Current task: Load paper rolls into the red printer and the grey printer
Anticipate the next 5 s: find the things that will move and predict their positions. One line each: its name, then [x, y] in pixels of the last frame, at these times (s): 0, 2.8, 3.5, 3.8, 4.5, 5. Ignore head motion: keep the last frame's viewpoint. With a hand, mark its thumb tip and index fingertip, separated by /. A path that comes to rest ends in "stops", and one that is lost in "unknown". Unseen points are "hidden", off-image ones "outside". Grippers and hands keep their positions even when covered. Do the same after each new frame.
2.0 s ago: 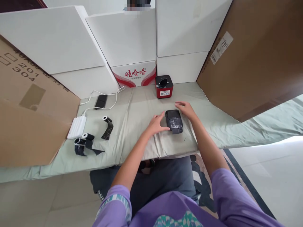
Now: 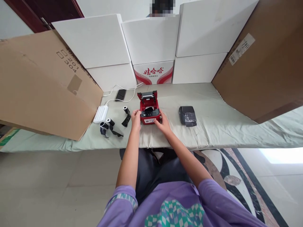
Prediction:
black paper roll with white end: [126, 110] [126, 110] [152, 94] [161, 98] [149, 106] hidden
right hand: [154, 120]/[158, 109] [121, 106]/[118, 104] [151, 97]/[156, 93] [159, 99]/[164, 97] [151, 108]/[149, 108] [151, 98]/[150, 101]

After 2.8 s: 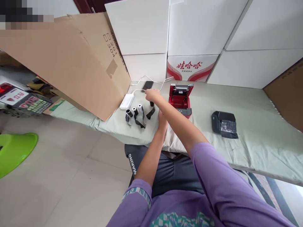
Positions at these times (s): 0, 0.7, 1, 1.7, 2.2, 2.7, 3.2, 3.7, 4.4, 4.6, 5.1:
red printer with dark lid: [180, 105] [179, 111] [178, 111] [177, 111] [178, 110] [177, 109] [178, 109] [178, 109] [226, 87] [225, 87] [222, 88]
black paper roll with white end: [151, 102] [191, 90] [198, 97] [177, 104] hidden hidden hidden hidden hidden hidden hidden
left hand: [169, 107]/[166, 112] [167, 106]/[167, 109] [166, 106]/[167, 109] [166, 107]/[167, 109] [166, 107]/[167, 109] [167, 107]/[167, 109] [169, 108]/[169, 105] [172, 109]/[169, 104] [226, 95]/[215, 78] [227, 93]/[214, 79] [215, 116]/[211, 105]
right hand: [147, 97]/[145, 95] [191, 93]/[195, 90] [196, 97]/[201, 96] [178, 106]/[176, 106] [185, 95]/[181, 97] [187, 103]/[191, 92] [186, 104]/[188, 93] unknown

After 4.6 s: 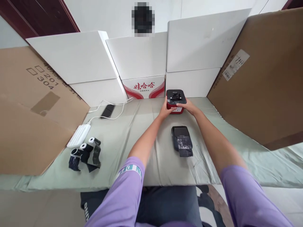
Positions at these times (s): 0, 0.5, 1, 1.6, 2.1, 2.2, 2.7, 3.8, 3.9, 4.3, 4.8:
grey portable printer: [182, 139] [182, 139] [149, 134] [147, 135] [146, 134] [146, 135] [146, 133] [147, 125] [147, 129] [148, 130] [147, 134]
white paper roll with dark tail: [94, 142] [94, 142] [94, 142] [94, 142] [94, 142] [94, 142] [94, 142] [94, 142] [94, 142] [94, 142] [122, 120]
slim black paper roll: hidden hidden hidden hidden hidden hidden [146, 125] [107, 116] [101, 124] [104, 129] [106, 134]
left hand: [178, 108]/[167, 95] [173, 133]/[169, 120] [147, 143]/[145, 124] [143, 145]/[143, 129] [142, 143]/[143, 129] [143, 143]/[142, 128] [143, 143]/[142, 127] stops
right hand: [176, 105]/[176, 98] [194, 120]/[186, 119] unknown

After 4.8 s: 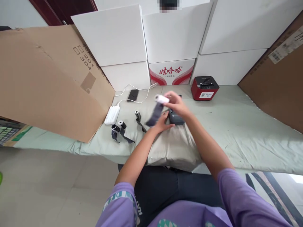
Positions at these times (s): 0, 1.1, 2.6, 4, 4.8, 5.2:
grey portable printer: [177, 117] [177, 115] [221, 118] stops
red printer with dark lid: [205, 88] [205, 88] [205, 88] [171, 110] [169, 112] [168, 111]
white paper roll with dark tail: [162, 100] [176, 112] hidden hidden hidden hidden
left hand: [174, 125]/[169, 112] [173, 125]/[169, 111] [219, 128]/[213, 111] [161, 111]/[161, 109] [161, 108]/[159, 104] [165, 107]/[168, 106]
right hand: [161, 105]/[163, 100] [181, 104]/[180, 103] [224, 108]/[220, 106] [174, 116]/[175, 104] [181, 95]/[176, 98] [181, 95]/[175, 99]

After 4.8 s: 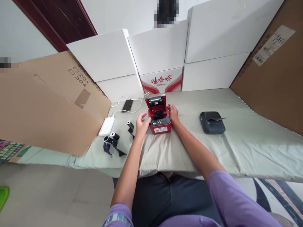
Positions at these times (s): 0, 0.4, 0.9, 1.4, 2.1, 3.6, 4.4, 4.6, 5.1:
black paper roll with white end: [159, 113] [159, 114] [125, 106] [121, 129] stops
black paper roll with white end: [114, 136] [114, 136] [114, 136] [114, 136] [113, 135] [159, 112] [158, 115] [160, 118] hidden
left hand: [150, 117]/[149, 113] [155, 116]/[158, 115] [127, 108]/[125, 106] [123, 131]/[122, 126] [115, 136]/[115, 133] [157, 114]/[155, 112] [161, 117]/[159, 114] [156, 120]/[160, 120] [152, 116]/[154, 117]
right hand: [171, 103]/[167, 105] [170, 103]/[167, 106] [171, 103]/[167, 106] [170, 103]/[167, 107] [170, 103]/[167, 107] [170, 103]/[166, 107] [169, 98]/[165, 96] [168, 96]/[164, 95] [165, 110]/[163, 102]

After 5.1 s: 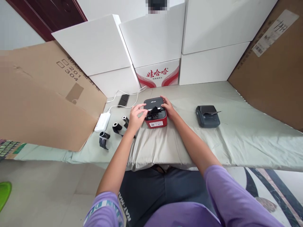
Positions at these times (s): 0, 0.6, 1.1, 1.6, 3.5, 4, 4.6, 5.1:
grey portable printer: [207, 117] [207, 117] [207, 117] [207, 117] [207, 117] [206, 117] [162, 118] [162, 118]
red printer with dark lid: [155, 113] [155, 113] [155, 113] [155, 113] [192, 86] stops
left hand: [147, 111]/[149, 112] [146, 109]/[146, 104] [147, 109]/[146, 104] [146, 110]/[145, 105] [186, 79]/[186, 78] [202, 132]/[198, 110] [161, 129]/[158, 112] [164, 129]/[157, 112]
right hand: [161, 105]/[159, 97] [161, 105]/[159, 97] [161, 106]/[158, 97] [161, 107]/[159, 98] [193, 90]/[194, 82] [215, 106]/[209, 106] [167, 106]/[164, 105] [167, 106]/[165, 104]

